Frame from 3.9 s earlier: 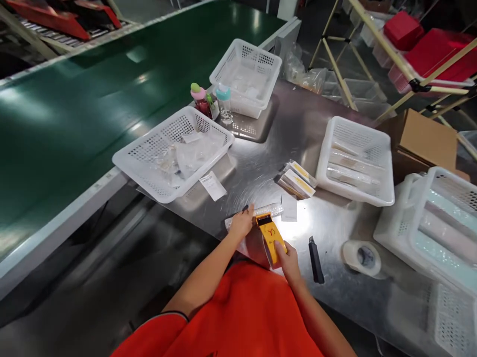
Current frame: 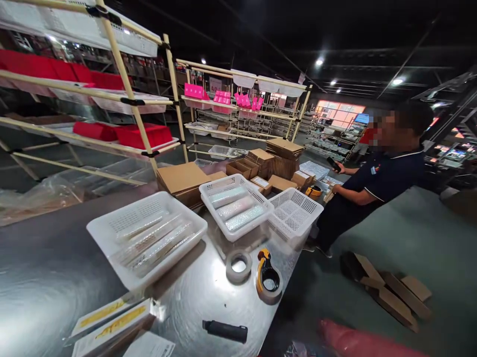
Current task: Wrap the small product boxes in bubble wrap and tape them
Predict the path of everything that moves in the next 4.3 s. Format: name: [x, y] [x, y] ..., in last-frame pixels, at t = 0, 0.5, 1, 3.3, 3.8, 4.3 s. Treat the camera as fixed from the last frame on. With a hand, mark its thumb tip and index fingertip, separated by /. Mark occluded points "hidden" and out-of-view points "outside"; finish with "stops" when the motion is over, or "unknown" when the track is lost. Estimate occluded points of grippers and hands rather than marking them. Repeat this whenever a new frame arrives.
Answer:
white paper slip: [150, 346] [150, 346] [150, 346] [150, 346] [139, 338] outside

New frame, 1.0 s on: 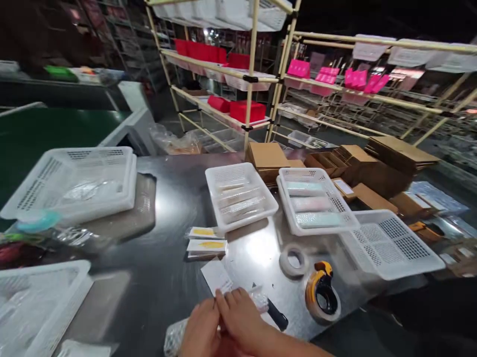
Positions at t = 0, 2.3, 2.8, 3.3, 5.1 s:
white paper slip: [216, 276] [216, 276] [214, 268] [198, 279] hidden
right hand: [222, 311]/[217, 289] [240, 304]/[239, 294] [212, 268]/[219, 264] [197, 283]/[203, 283] [155, 348]/[161, 323]

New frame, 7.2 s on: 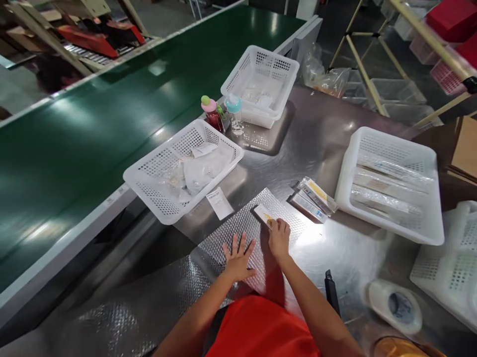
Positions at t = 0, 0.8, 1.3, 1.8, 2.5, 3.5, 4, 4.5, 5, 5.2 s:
long bubble wrap sheet: [224, 260] [224, 253] [221, 253] [221, 249] [216, 256] [218, 252] [212, 253] [190, 263] [199, 265] [200, 260]
slim white and yellow product box: [267, 218] [270, 223] [268, 217] [267, 218] [265, 222] [274, 216] [269, 216] [255, 225] [278, 224] [280, 224]
left hand: [255, 271]/[252, 241] [265, 228]/[263, 234] [270, 222]/[268, 229] [269, 221]/[268, 229] [261, 227]/[262, 226] [274, 215]/[274, 218] [267, 219]/[266, 222] [246, 230]/[247, 234] [259, 262]/[266, 243] [258, 256]/[264, 240]
right hand: [273, 229]/[269, 221] [287, 211]/[287, 207] [271, 226]/[268, 226] [272, 229]/[268, 225] [267, 229]/[271, 222] [281, 225]/[280, 217] [273, 226]/[270, 222] [254, 239]/[261, 225] [274, 231]/[279, 221] [273, 229]/[278, 222]

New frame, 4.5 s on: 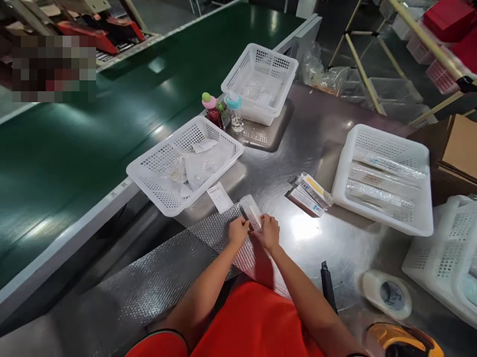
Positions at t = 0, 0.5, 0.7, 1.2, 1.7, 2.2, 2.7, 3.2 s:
long bubble wrap sheet: [192, 254] [201, 256] [202, 251] [202, 251] [202, 251] [202, 251] [202, 251] [205, 258]
slim white and yellow product box: [255, 218] [277, 217] [279, 218] [279, 221] [279, 221] [279, 221] [279, 221] [272, 219]
black utility knife: [328, 286] [328, 286] [328, 286] [328, 283] [262, 219] [260, 214] [331, 291] [333, 295]
left hand: [246, 223]/[247, 227] [258, 253]/[265, 236] [257, 248]/[263, 233] [253, 230]/[257, 217] [249, 230]/[254, 210] [247, 229]/[252, 209] [251, 231]/[253, 212] [255, 237]/[255, 230]
right hand: [254, 231]/[261, 219] [273, 225]/[278, 215] [272, 222]/[277, 216] [325, 283]/[334, 279] [264, 224]/[265, 217] [260, 222]/[259, 213] [337, 311]/[336, 297] [281, 234]/[278, 223]

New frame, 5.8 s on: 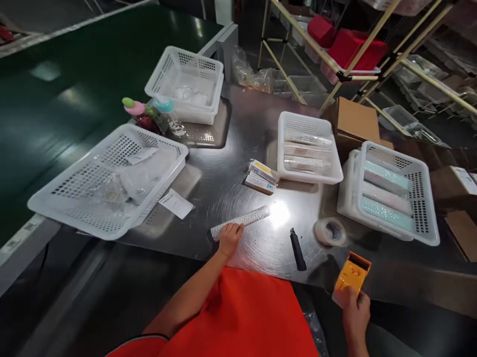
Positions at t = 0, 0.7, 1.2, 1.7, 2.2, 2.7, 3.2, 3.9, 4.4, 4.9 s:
yellow tape dispenser: hidden [253, 233] [259, 254] [256, 243] [264, 241] [274, 261] [270, 258] [269, 258] [329, 252] [340, 263]
slim white and yellow product box: [240, 223] [241, 219] [241, 222] [241, 219] [238, 226] [212, 238] [228, 249] [236, 249] [234, 236] [243, 240]
left hand: [239, 229]/[243, 227] [233, 225]/[237, 219] [238, 227]/[242, 210] [252, 220]/[246, 217] [253, 214]/[250, 222] [227, 226]/[228, 227] [234, 234]/[235, 235] [253, 243]/[245, 231] [237, 214]/[246, 220] [252, 222]/[251, 224]

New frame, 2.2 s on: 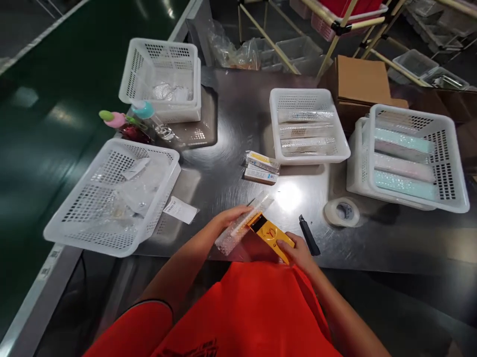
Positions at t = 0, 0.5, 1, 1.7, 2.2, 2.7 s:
yellow tape dispenser: [271, 236] [284, 258] [279, 255] [279, 254] [343, 238] [357, 245]
slim white and yellow product box: [244, 223] [219, 240] [236, 250] [244, 248] [240, 237] [252, 238]
left hand: [257, 210]/[256, 217] [231, 227]/[232, 227] [238, 235]/[241, 235] [259, 240]/[251, 228] [238, 214]/[249, 218] [256, 220]/[255, 221]
right hand: [276, 240]/[283, 246] [289, 264]/[297, 264] [285, 259]/[295, 260] [282, 251]/[290, 256] [343, 249]/[349, 252] [342, 246]/[354, 247]

